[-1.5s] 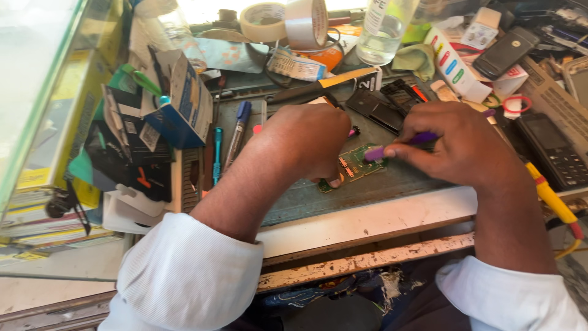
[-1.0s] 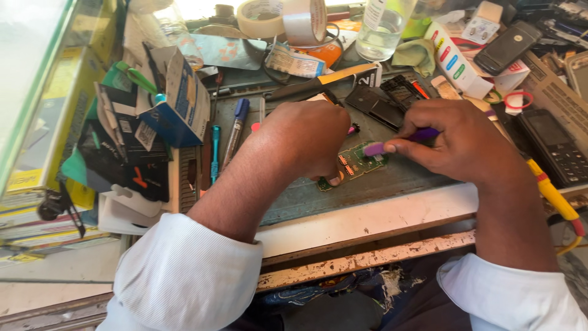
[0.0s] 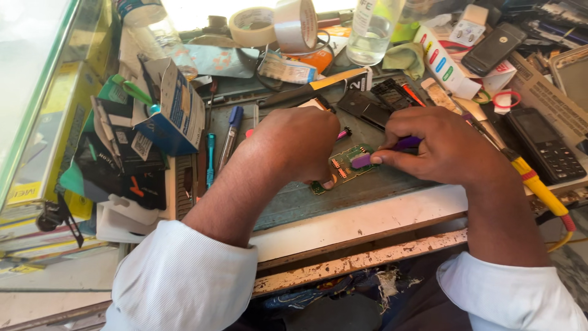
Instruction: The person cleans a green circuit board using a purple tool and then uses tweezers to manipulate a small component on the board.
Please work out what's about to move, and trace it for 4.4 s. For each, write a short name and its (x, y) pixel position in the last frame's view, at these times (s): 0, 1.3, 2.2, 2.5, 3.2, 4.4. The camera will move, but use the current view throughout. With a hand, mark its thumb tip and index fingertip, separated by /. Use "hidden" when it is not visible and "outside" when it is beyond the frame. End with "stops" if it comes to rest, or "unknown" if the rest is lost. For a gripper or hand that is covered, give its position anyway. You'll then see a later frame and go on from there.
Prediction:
purple toothbrush: (411, 143) (374, 127) (376, 132) (377, 136) (361, 141) (361, 142)
left hand: (322, 188)/(313, 159) (313, 180)/(304, 147) (312, 182)/(315, 166) (311, 177)/(317, 166) (309, 173)/(319, 160) (301, 161)/(303, 149)
right hand: (383, 164)/(398, 151) (348, 149)/(357, 131) (352, 158)/(365, 144) (355, 165)/(365, 149) (343, 164)/(339, 158) (344, 166)/(343, 157)

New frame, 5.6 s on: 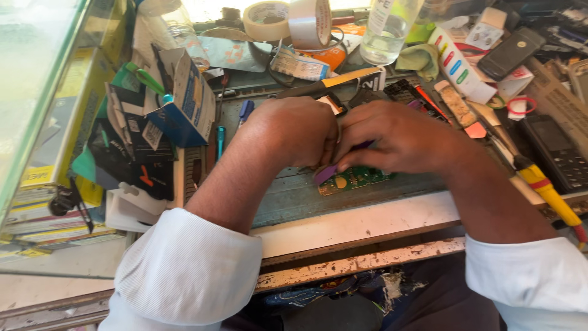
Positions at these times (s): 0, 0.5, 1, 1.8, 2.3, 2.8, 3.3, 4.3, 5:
purple toothbrush: (366, 144) (363, 148) (367, 145) (367, 145) (371, 141) (372, 138) (368, 142) (368, 147) (380, 136)
left hand: (312, 161)/(319, 164) (317, 158)/(319, 156) (317, 158)/(316, 153) (317, 158)/(316, 155) (318, 161)/(314, 149) (316, 160)/(317, 156) (318, 158)/(319, 154) (317, 161)/(315, 154) (315, 158)/(320, 159)
right hand: (346, 172)/(338, 164) (346, 171)/(341, 164) (348, 171)/(341, 162) (347, 170)/(343, 160) (348, 170)/(350, 159) (347, 165)/(348, 157) (344, 170)/(343, 161) (350, 171)/(345, 162) (356, 161)/(356, 153)

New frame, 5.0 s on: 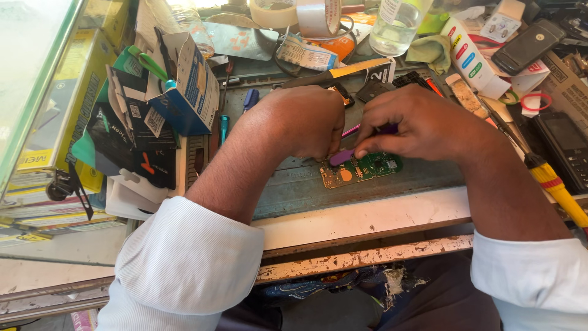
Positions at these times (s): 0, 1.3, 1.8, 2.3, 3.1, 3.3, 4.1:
purple toothbrush: (387, 131) (412, 127) (403, 132) (407, 132) (405, 132) (404, 132) (425, 134)
left hand: (319, 151)/(325, 152) (332, 168)/(328, 144) (330, 170)/(326, 148) (338, 183)/(324, 148) (338, 186)/(328, 144) (337, 184)/(327, 143) (347, 185)/(351, 154)
right hand: (360, 155)/(361, 147) (380, 151)/(379, 143) (372, 161)/(375, 153) (380, 161)/(380, 153) (383, 162)/(384, 151) (379, 159)/(381, 152) (402, 152)/(390, 145)

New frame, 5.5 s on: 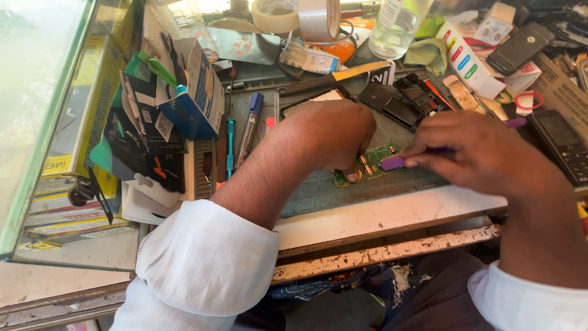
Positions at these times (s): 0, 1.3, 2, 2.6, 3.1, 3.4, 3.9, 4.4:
purple toothbrush: (447, 148) (453, 149) (459, 156) (463, 146) (472, 147) (472, 145) (459, 136) (392, 88)
left hand: (348, 181)/(349, 159) (350, 181)/(353, 155) (351, 182)/(357, 156) (349, 181)/(352, 157) (350, 180)/(355, 154) (350, 180)/(355, 155) (354, 181)/(359, 154) (349, 82)/(328, 56)
right hand: (423, 166)/(417, 158) (426, 167)/(425, 160) (421, 161)/(420, 150) (422, 158)/(426, 147) (421, 162)/(420, 152) (417, 164)/(420, 151) (409, 150)/(420, 139) (376, 102)/(368, 84)

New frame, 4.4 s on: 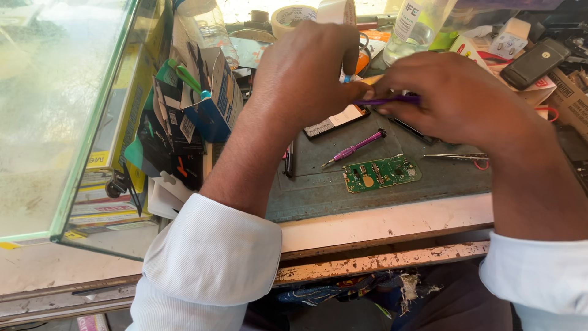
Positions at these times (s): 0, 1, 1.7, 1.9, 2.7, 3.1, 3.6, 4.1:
purple toothbrush: (404, 98) (295, 87) (306, 87) stops
left hand: (362, 92)/(342, 66) (260, 99)/(256, 88) (346, 110)/(345, 107) (349, 111)/(343, 106) (357, 128)/(354, 121) (356, 131)/(352, 122) (351, 132)/(351, 122) (355, 153)/(342, 141)
right hand: (388, 112)/(381, 94) (383, 83)/(399, 76) (386, 115)/(398, 111) (384, 142)/(389, 136) (384, 194)/(371, 157) (384, 194)/(373, 159) (388, 183)/(380, 155) (403, 120)/(422, 124)

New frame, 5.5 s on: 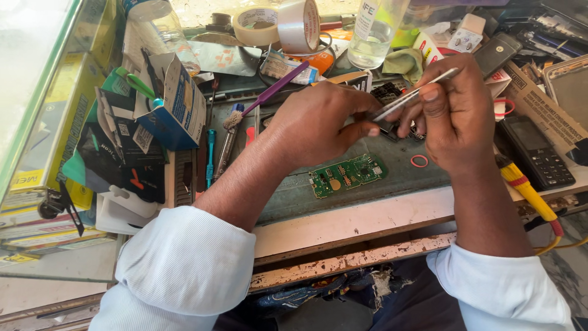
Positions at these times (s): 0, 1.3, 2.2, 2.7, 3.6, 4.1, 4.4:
green circuit board: (347, 175) (347, 175) (356, 181) (360, 186) stops
metal tweezers: (412, 96) (487, 62) (449, 176) (441, 185) (434, 205) stops
left hand: (378, 131)/(378, 116) (359, 155)/(335, 142) (350, 190)/(340, 172) (356, 192)/(343, 172) stops
right hand: (429, 88)/(427, 83) (465, 66)/(473, 63) (418, 163)/(430, 157) (410, 174)/(409, 162) (402, 188)/(410, 179) stops

